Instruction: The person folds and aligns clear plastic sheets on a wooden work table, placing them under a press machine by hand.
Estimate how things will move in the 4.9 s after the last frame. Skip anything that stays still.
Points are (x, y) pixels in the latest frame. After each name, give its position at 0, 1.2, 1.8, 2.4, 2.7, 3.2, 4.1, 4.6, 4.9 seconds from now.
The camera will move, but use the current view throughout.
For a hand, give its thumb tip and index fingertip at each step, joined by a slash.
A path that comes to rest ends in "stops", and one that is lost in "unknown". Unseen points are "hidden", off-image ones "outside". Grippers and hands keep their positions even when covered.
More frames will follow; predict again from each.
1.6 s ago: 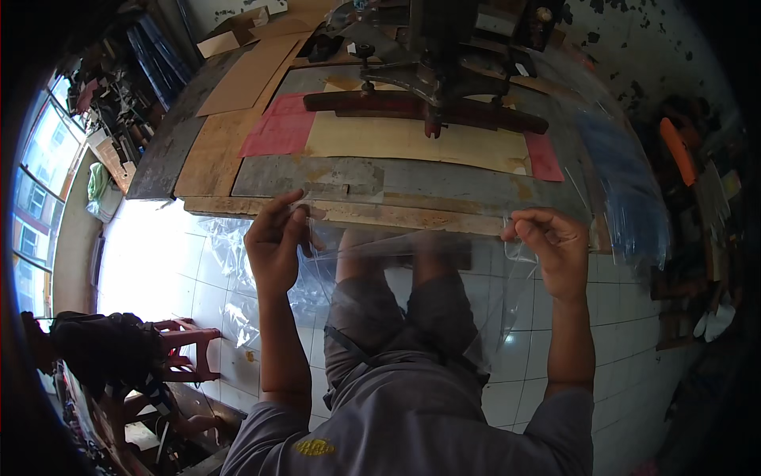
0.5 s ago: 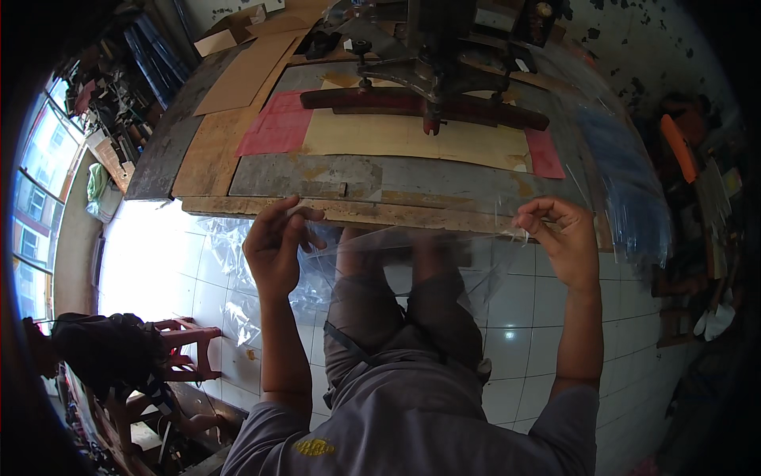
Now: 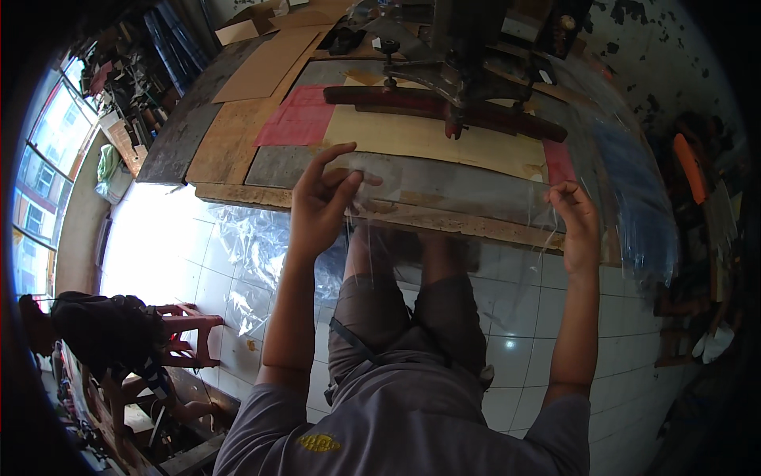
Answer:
clear plastic sheet (folded bag): (447, 248) (452, 234) (456, 233) (453, 246) (456, 247) (449, 257) (440, 247) (445, 262) (453, 247)
left hand: (354, 175)/(346, 146) (385, 176)/(383, 156) (379, 171)/(380, 167) (378, 176)/(386, 175) (380, 179)/(388, 176) (364, 210)/(366, 208) (353, 219)/(353, 216) (335, 210)/(334, 205) (351, 172)/(355, 171)
right hand: (555, 194)/(551, 194) (552, 192)/(548, 193) (544, 194)/(541, 187) (551, 196)/(547, 191) (554, 199)/(549, 194) (542, 233)/(540, 230) (524, 245)/(527, 244) (554, 239)/(550, 233) (570, 201)/(562, 203)

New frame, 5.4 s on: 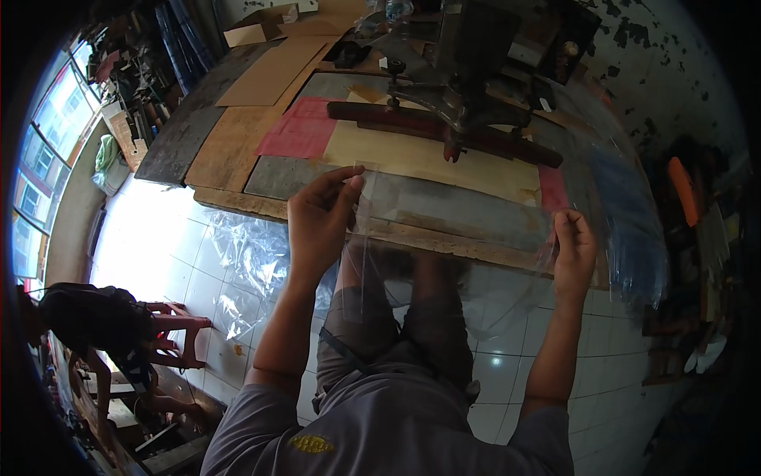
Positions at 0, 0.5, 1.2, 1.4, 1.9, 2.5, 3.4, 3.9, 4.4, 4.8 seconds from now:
clear plastic sheet (folded bag): (447, 250) (445, 235) (446, 223) (445, 226) (447, 224) stops
left hand: (360, 181)/(361, 174) (382, 151)/(374, 141) (383, 149)/(382, 147) (379, 152)/(380, 147) (383, 148)/(385, 142) (384, 147)/(385, 140) (386, 145)/(388, 137) (383, 144)/(377, 143) stops
right hand: (564, 214)/(555, 219) (515, 175)/(516, 179) (516, 177)/(516, 176) (520, 186)/(515, 177) (521, 178)/(516, 170) stops

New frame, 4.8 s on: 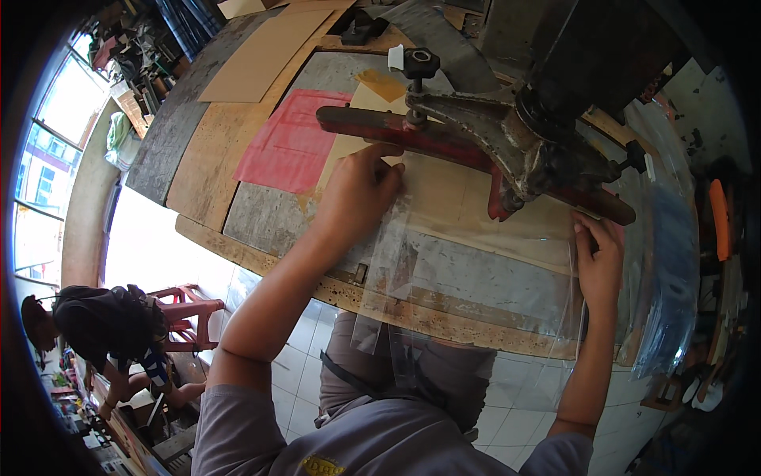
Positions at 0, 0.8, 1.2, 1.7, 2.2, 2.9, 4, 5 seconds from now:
clear plastic sheet (folded bag): (479, 280) (479, 280) (479, 281) (479, 281) (480, 281) (481, 299) stops
left hand: (397, 167)/(396, 156) (402, 176)/(398, 168) (404, 175)/(404, 170) (401, 172)/(401, 167) (401, 171)/(401, 167) (344, 235)/(341, 210) (335, 279)/(308, 260) (335, 277)/(309, 261)
right hand: (582, 227)/(579, 214) (580, 227)/(577, 214) (582, 227)/(579, 214) (578, 227)/(576, 212) (578, 225)/(576, 211) (601, 307)/(602, 289) (569, 340)/(598, 337) (565, 338)/(597, 337)

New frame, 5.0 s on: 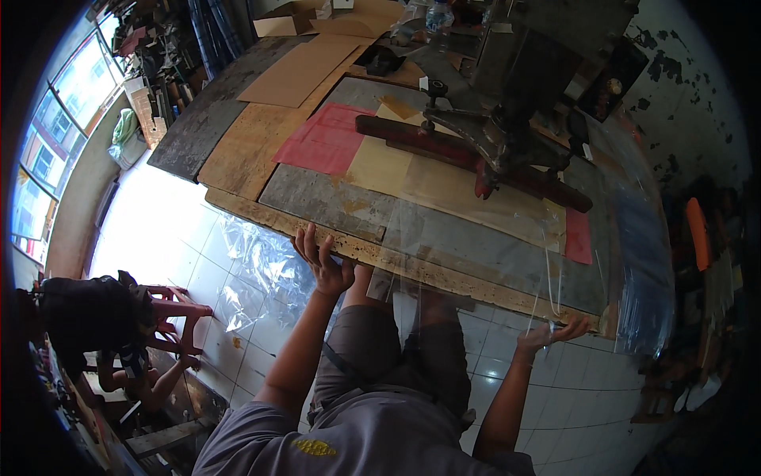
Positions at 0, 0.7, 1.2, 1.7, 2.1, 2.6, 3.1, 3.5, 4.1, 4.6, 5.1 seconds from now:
clear plastic sheet (folded bag): (474, 256) (474, 256) (474, 256) (474, 256) (474, 256) (474, 256) (463, 254) (474, 290) (472, 258) (476, 253) (468, 252)
left hand: (347, 255)/(329, 235) (347, 255)/(328, 236) (347, 255)/(328, 236) (348, 255)/(328, 237) (349, 254)/(331, 233) (352, 255)/(336, 232) (346, 261)/(335, 234) (404, 255)/(387, 198) (397, 211)/(400, 207) (390, 212)/(393, 210) (393, 218)/(388, 220)
right hand: (548, 320)/(577, 316) (549, 323)/(577, 316) (548, 326)/(577, 316) (547, 325)/(577, 317) (553, 325)/(579, 315) (580, 266)/(578, 259) (560, 236)/(557, 246) (580, 302)/(572, 304) (568, 263)/(566, 259) stops

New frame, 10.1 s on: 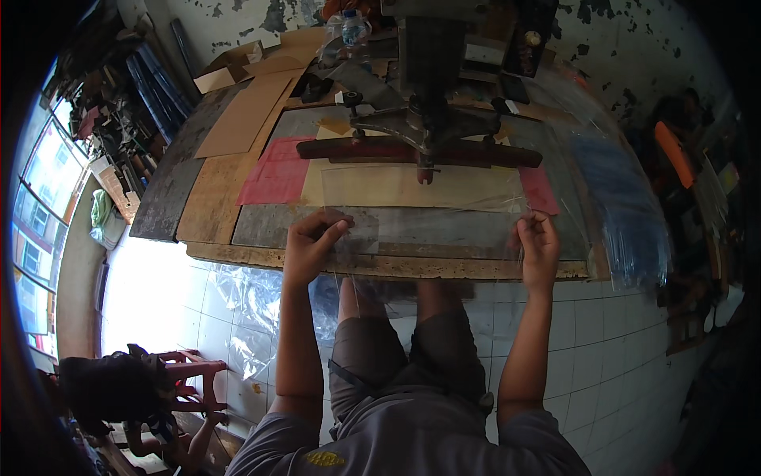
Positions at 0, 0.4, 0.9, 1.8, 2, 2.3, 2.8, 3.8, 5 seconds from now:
clear plastic sheet (folded bag): (428, 240) (428, 241) (423, 265) (421, 302) (429, 304) (553, 207) (546, 252) (356, 403) (421, 354)
left hand: (345, 225)/(348, 224) (341, 214)/(348, 219) (340, 222)/(341, 219) (319, 289)/(312, 283) (322, 284)/(319, 268) (378, 328)/(329, 260) (460, 367)/(469, 349) (295, 434)/(308, 448) (430, 383)/(432, 379)
right hand: (521, 221)/(522, 218) (521, 222)/(520, 218) (506, 231)/(508, 203) (513, 306)/(515, 308) (526, 313)/(528, 313) (665, 295)/(650, 276) (650, 355)/(651, 309) (456, 378)/(477, 363) (437, 397)/(448, 351)

